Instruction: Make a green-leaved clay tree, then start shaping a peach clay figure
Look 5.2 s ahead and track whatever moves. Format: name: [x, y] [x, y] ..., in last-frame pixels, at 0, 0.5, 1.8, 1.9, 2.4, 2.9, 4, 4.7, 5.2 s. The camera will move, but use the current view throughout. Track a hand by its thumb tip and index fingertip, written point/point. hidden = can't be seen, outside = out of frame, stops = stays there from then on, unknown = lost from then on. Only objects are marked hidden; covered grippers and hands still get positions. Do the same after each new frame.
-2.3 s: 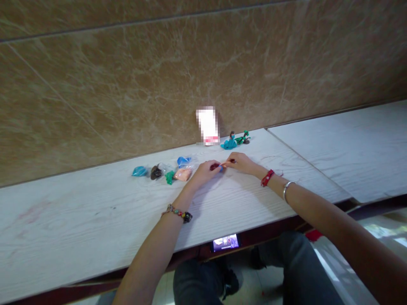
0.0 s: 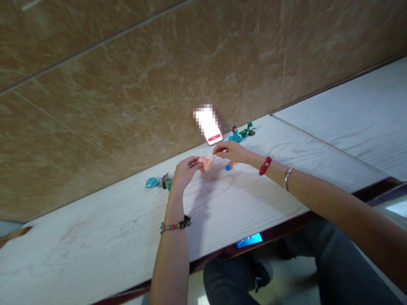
clear bag of peach clay: [204, 164] [209, 163] [213, 161] [212, 161] [209, 164] [211, 164] [209, 159] stops
left hand: [202, 165]/[203, 160] [206, 161]/[207, 157] [209, 158]/[208, 159] [209, 158]/[208, 158] [209, 154]/[211, 151] [207, 157]/[209, 157] [203, 155]/[204, 154] [202, 153]/[203, 154] [200, 149]/[200, 155]
right hand: [217, 154]/[212, 155] [221, 157]/[214, 157] [217, 158]/[212, 159] [218, 156]/[211, 157] [218, 161]/[215, 165] [217, 162]/[212, 165] [219, 159]/[209, 160] stops

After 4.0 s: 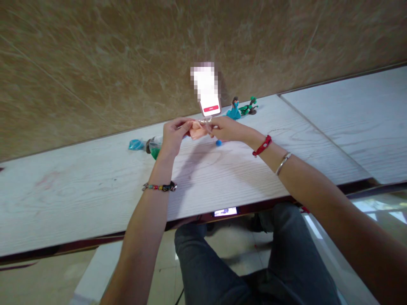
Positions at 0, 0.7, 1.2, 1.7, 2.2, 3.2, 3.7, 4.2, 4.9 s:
clear bag of peach clay: [199, 130] [198, 130] [197, 127] [199, 132] [197, 129] [197, 132] [200, 120] [200, 129] [197, 130]
left hand: [192, 123]/[194, 123] [192, 121]/[193, 123] [191, 116]/[190, 122] [195, 121]/[195, 124] [192, 116]/[191, 121] [193, 120]/[192, 124] [197, 123]/[196, 131] [199, 122]/[198, 134] [193, 122]/[193, 133]
right hand: [210, 131]/[199, 131] [205, 129]/[196, 130] [207, 128]/[199, 130] [204, 136]/[201, 139] [206, 133]/[207, 136] [203, 138]/[205, 140] [205, 135]/[207, 135] [207, 140]/[210, 142] [202, 140]/[203, 143]

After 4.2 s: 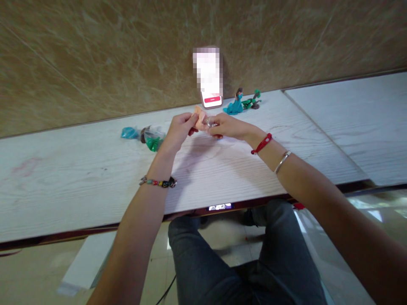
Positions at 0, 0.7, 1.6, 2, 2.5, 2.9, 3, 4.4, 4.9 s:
clear bag of peach clay: [201, 119] [197, 120] [194, 116] [197, 120] [198, 113] [204, 109] [204, 109] [203, 113] [207, 118]
left hand: [200, 112]/[198, 125] [194, 112]/[192, 124] [191, 109]/[189, 122] [192, 113]/[194, 123] [205, 116]/[195, 104] [211, 122]/[194, 99] [210, 121]/[190, 99] [201, 114]/[197, 106] [210, 125]/[209, 129]
right hand: [208, 132]/[212, 134] [203, 132]/[203, 135] [202, 124]/[203, 126] [202, 128]/[199, 124] [206, 120]/[205, 121] [210, 116]/[207, 118] [209, 117]/[207, 118] [207, 117]/[210, 124] [210, 120]/[211, 126]

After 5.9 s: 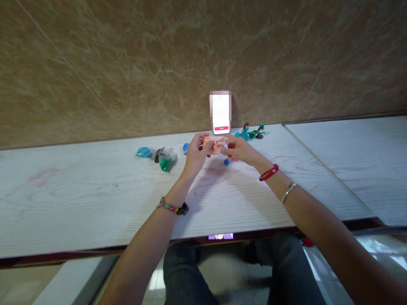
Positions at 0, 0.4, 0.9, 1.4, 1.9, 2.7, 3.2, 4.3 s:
clear bag of peach clay: [216, 147] [215, 147] [216, 147] [217, 145] [214, 144] [202, 140] [196, 152] [203, 154]
small piece of peach clay: hidden hidden hidden hidden hidden [229, 137] [249, 117] [245, 154]
left hand: [212, 141]/[209, 136] [213, 141]/[210, 136] [214, 144]/[212, 140] [214, 143]/[212, 138] [214, 141]/[212, 137] [204, 138]/[200, 135] [195, 148]/[193, 146] [207, 156]/[205, 147]
right hand: [217, 150]/[214, 150] [218, 148]/[219, 150] [217, 149]/[219, 151] [217, 149]/[217, 148] [217, 147]/[216, 146] [229, 134]/[229, 137] [249, 116]/[250, 111] [244, 154]/[242, 156]

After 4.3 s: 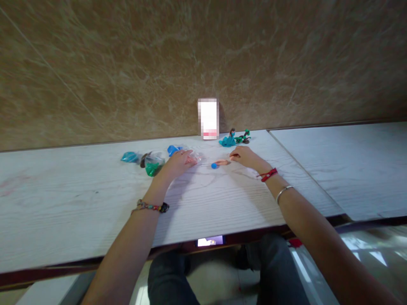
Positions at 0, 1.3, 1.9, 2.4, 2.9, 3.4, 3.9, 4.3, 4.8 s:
clear bag of peach clay: [191, 159] [196, 155] [204, 152] [209, 154] [210, 162] [212, 163] [211, 161] [209, 158] [209, 162]
left hand: [196, 161]/[193, 152] [190, 148]/[193, 140] [193, 143]/[193, 134] [203, 147]/[206, 145] [206, 155]/[206, 153] [206, 154]/[208, 153] [203, 151]/[206, 152] stops
right hand: [231, 158]/[229, 160] [220, 153]/[213, 152] [215, 152]/[209, 152] [212, 161]/[202, 154] [211, 164]/[206, 163] [213, 165]/[211, 165] [214, 164]/[209, 158] [213, 160]/[208, 156] [214, 163]/[219, 170]

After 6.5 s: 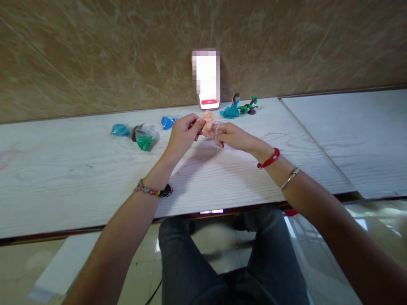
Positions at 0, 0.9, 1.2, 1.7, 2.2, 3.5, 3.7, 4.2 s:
clear bag of peach clay: [209, 125] [199, 125] [201, 122] [203, 124] [204, 125] [207, 115] stops
left hand: [204, 119]/[202, 129] [191, 113]/[191, 124] [193, 110]/[193, 124] [195, 113]/[195, 126] [195, 114]/[195, 127] [211, 129]/[197, 108] [207, 127]/[195, 106] [211, 131]/[206, 107]
right hand: [214, 137]/[218, 141] [206, 142]/[206, 141] [205, 143]/[202, 132] [208, 137]/[212, 141] [213, 137]/[211, 140] [210, 124]/[209, 132] [209, 126]/[213, 137] [213, 122]/[212, 124]

